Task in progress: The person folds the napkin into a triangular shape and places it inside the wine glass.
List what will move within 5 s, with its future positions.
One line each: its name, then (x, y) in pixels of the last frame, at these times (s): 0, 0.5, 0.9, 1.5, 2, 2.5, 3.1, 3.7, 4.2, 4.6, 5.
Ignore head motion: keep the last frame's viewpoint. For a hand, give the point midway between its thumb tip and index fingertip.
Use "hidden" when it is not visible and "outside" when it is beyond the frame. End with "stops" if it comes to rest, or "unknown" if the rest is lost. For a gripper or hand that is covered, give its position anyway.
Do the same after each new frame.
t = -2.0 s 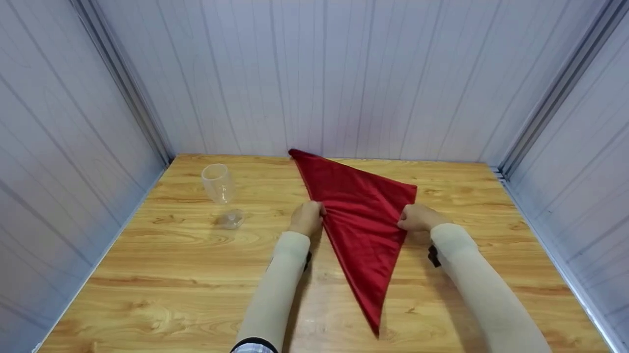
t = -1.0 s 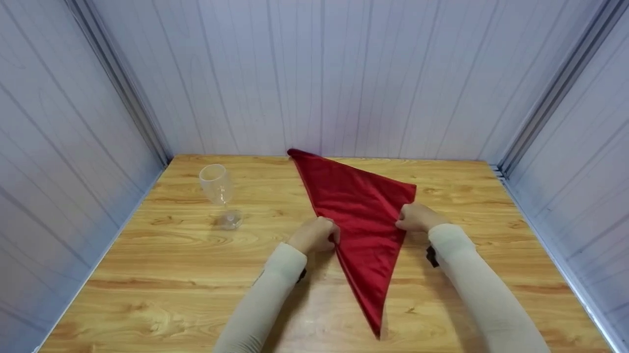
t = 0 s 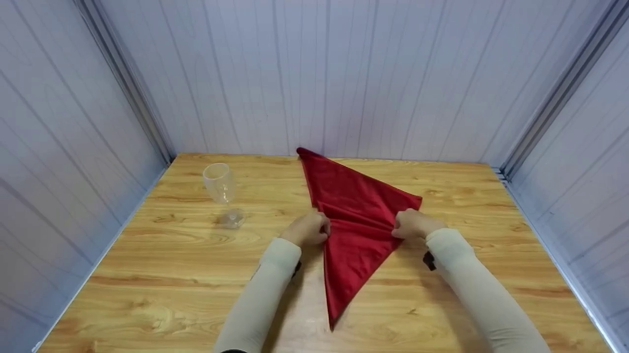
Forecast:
left hand: (322, 234) (323, 234) (323, 234) (323, 234) (321, 233) (324, 234) (321, 235) (312, 225) (307, 219) (304, 224) (333, 247)
right hand: (397, 231) (400, 217) (410, 207) (414, 213) (421, 230) (422, 227) (422, 227) (419, 232) (414, 241) stops

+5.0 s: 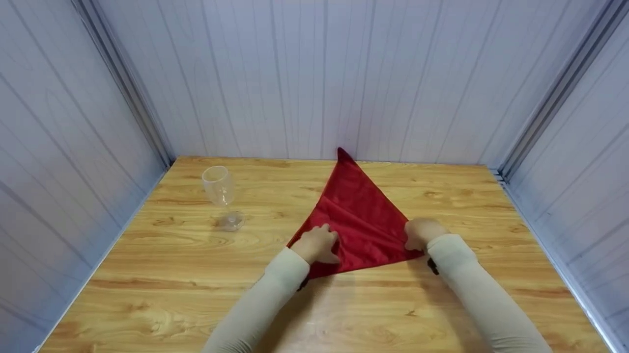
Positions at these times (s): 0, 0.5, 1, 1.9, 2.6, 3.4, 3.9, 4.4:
red cloth napkin: (355, 226) (353, 225) (354, 225) (362, 225) (365, 225) (368, 223) stops
right hand: (412, 244) (409, 234) (385, 216) (396, 217) (401, 221) (406, 226) stops

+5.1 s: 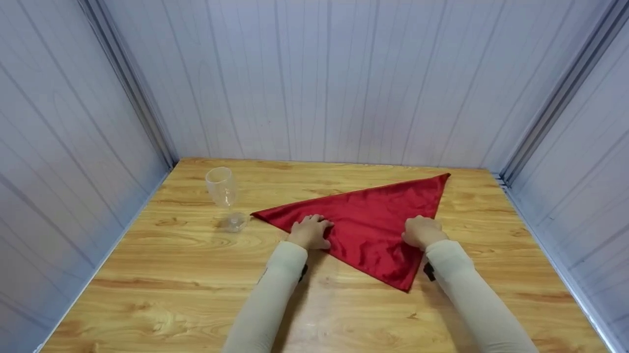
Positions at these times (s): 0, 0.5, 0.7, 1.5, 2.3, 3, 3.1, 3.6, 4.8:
left hand: (328, 231) (326, 229) (326, 228) (328, 242) (324, 239) (320, 236) (320, 236) (319, 235) (351, 285)

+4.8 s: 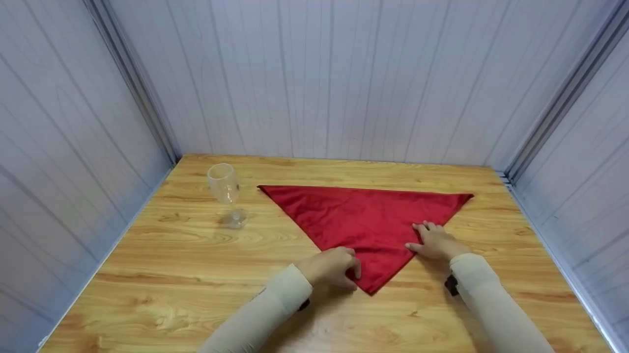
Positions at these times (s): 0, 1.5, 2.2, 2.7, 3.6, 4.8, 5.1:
right hand: (406, 233) (373, 291) (372, 282) stops

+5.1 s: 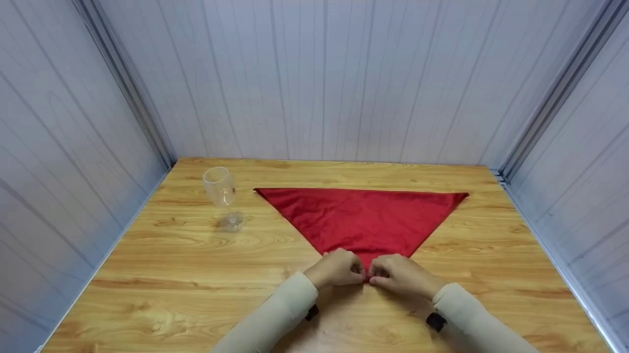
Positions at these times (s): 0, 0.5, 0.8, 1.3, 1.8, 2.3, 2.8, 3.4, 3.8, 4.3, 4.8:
left hand: (358, 277) (360, 275) (359, 273) (356, 271) (356, 270) (360, 278) (358, 271) (357, 265) (354, 263) stops
right hand: (367, 279) (367, 274) (367, 274) (369, 270) (366, 270) (366, 269) (370, 268) (371, 271) (371, 270) (372, 263) (374, 261)

